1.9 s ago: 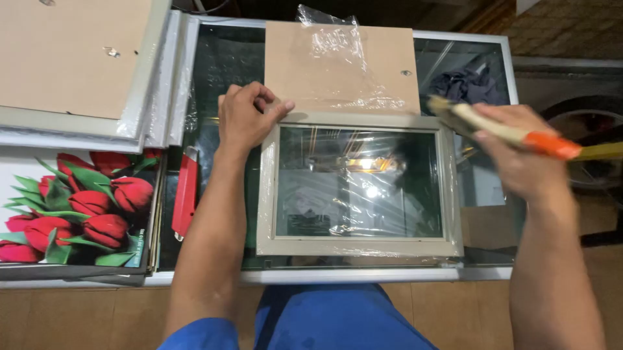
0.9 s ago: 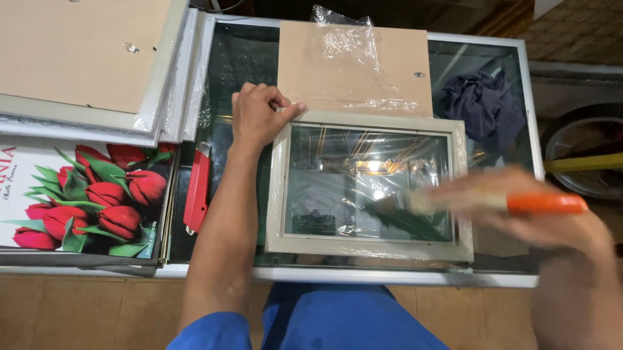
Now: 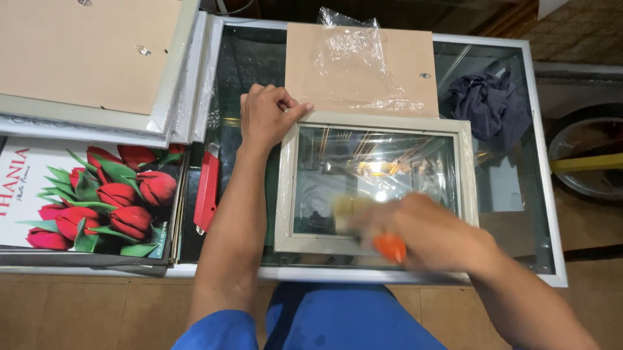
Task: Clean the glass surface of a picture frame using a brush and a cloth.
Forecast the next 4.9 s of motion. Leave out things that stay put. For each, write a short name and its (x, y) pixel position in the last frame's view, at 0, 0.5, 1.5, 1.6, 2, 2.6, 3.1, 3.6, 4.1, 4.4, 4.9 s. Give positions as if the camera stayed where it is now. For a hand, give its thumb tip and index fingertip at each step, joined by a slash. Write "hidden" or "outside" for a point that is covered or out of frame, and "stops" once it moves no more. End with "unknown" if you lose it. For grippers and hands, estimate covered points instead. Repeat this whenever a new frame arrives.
paintbrush with orange-tipped handle: (365, 226) (338, 234) (326, 225) (326, 278) (321, 210) (346, 257) (377, 250) (404, 253) (448, 231) (485, 164) (504, 275)
left hand: (311, 112)/(291, 113) (307, 107)/(293, 108) (299, 102)/(290, 100) (299, 101)/(291, 100) (300, 101)/(289, 99) (300, 101)/(290, 99) (298, 100)/(288, 98) (297, 98)/(288, 101) (302, 105)/(289, 106) stops
right hand: (381, 246)/(364, 251) (345, 250)/(327, 243) (327, 239)/(307, 226) (336, 295)/(313, 280) (325, 230)/(307, 215) (350, 267)/(332, 262) (376, 264)/(356, 255) (411, 267)/(388, 261) (444, 245)/(421, 219) (485, 176)/(472, 154) (473, 281)/(450, 262)

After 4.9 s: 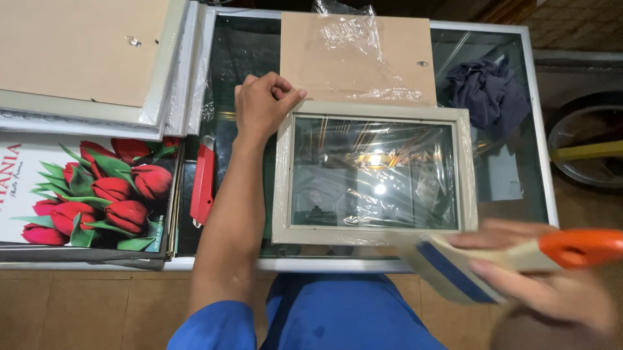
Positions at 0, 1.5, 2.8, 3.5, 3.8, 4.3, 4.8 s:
paintbrush with orange-tipped handle: (506, 261) (496, 174) (333, 120) (463, 219) (465, 83) (453, 241) (379, 124)
left hand: (302, 94)/(288, 98) (294, 90)/(286, 96) stops
right hand: (475, 267)/(452, 249) (493, 170)/(487, 154) (320, 118)/(319, 102) (472, 237)/(449, 224) (456, 99)/(448, 75) (472, 257)/(445, 248) (385, 128)/(372, 121)

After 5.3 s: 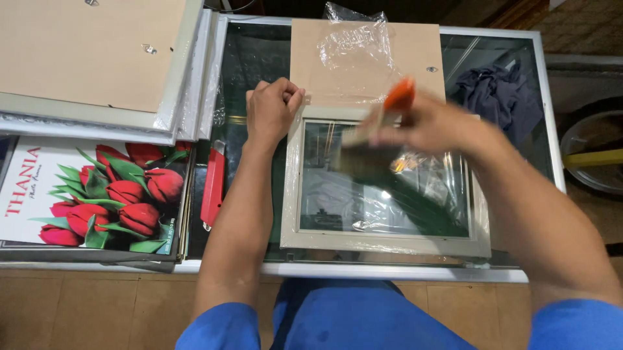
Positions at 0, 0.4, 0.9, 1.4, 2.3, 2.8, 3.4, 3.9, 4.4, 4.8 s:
paintbrush with orange-tipped handle: (375, 131) (358, 229) (319, 86) (355, 231) (484, 126) (413, 162) (489, 176) (364, 215) (536, 188) (371, 124)
left hand: (302, 95)/(295, 97) (301, 94)/(294, 96) (285, 81)/(286, 85) (293, 84)/(290, 88) (304, 95)/(296, 94) stops
right hand: (376, 138)/(373, 130) (359, 242)/(350, 228) (331, 98)/(316, 85) (354, 248)/(337, 233) (478, 120)/(476, 116) (403, 160)/(400, 143) (479, 172)/(474, 160) (349, 215)/(342, 198) (527, 179)/(530, 167) (359, 129)/(371, 126)

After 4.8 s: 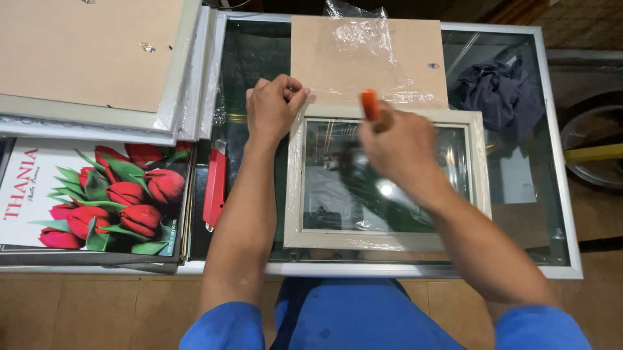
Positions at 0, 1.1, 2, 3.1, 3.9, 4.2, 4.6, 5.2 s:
paintbrush with orange-tipped handle: (375, 122) (554, 184) stops
dark navy cloth: (499, 95) (486, 90) (390, 135) (407, 187) (421, 167) (414, 151) (421, 147) (430, 166)
left hand: (304, 95)/(297, 91) (296, 89)/(292, 92) (362, 113)/(338, 112) (386, 187)/(402, 156) (389, 176)/(393, 162) (389, 162)/(391, 134) (380, 170)/(390, 155) (404, 191)/(404, 154)
right hand: (361, 127)/(373, 123) (498, 123)/(494, 77) (416, 140)/(412, 124) (403, 190)/(398, 163) (426, 173)/(417, 173) (415, 156)/(424, 126) (438, 146)/(425, 147) (455, 148)/(459, 122)

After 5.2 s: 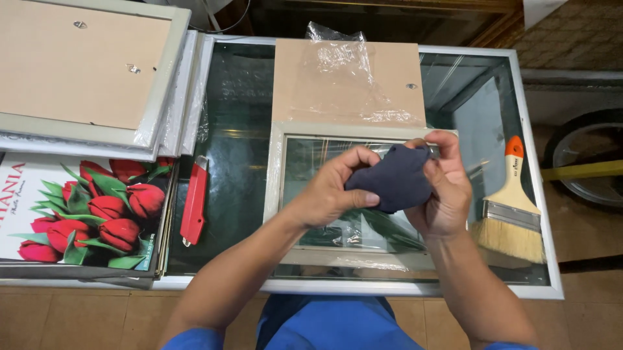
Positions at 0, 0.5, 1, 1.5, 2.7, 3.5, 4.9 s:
dark navy cloth: (393, 179) (398, 166) (383, 156) (446, 150) (320, 170) (297, 189) (304, 159)
left hand: (380, 205)/(380, 168) (395, 192)/(384, 180) (385, 174)/(373, 133) (287, 113)/(282, 103) (291, 118)/(286, 121) stops
right hand: (429, 163)/(433, 138) (393, 175)/(401, 153) (386, 178)/(402, 121) (435, 161)/(458, 124) (318, 190)/(324, 161) (304, 206)/(305, 175) (305, 177)/(317, 146)

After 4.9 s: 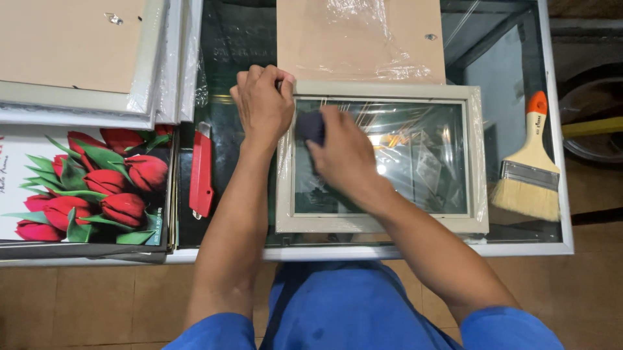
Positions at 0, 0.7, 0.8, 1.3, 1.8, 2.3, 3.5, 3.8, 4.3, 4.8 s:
dark navy cloth: (310, 127) (304, 106) (308, 135) (308, 106) (460, 131) (349, 189) (463, 144) (312, 127) (425, 115) (306, 157)
right hand: (311, 147)/(322, 113) (311, 126)/(307, 91) (320, 154)/(307, 122) (309, 124)/(318, 97) (463, 147)/(467, 115) (341, 189)/(345, 187) (456, 150)/(484, 137) (308, 139)/(320, 120) (418, 126)/(438, 110) (311, 175)/(314, 146)

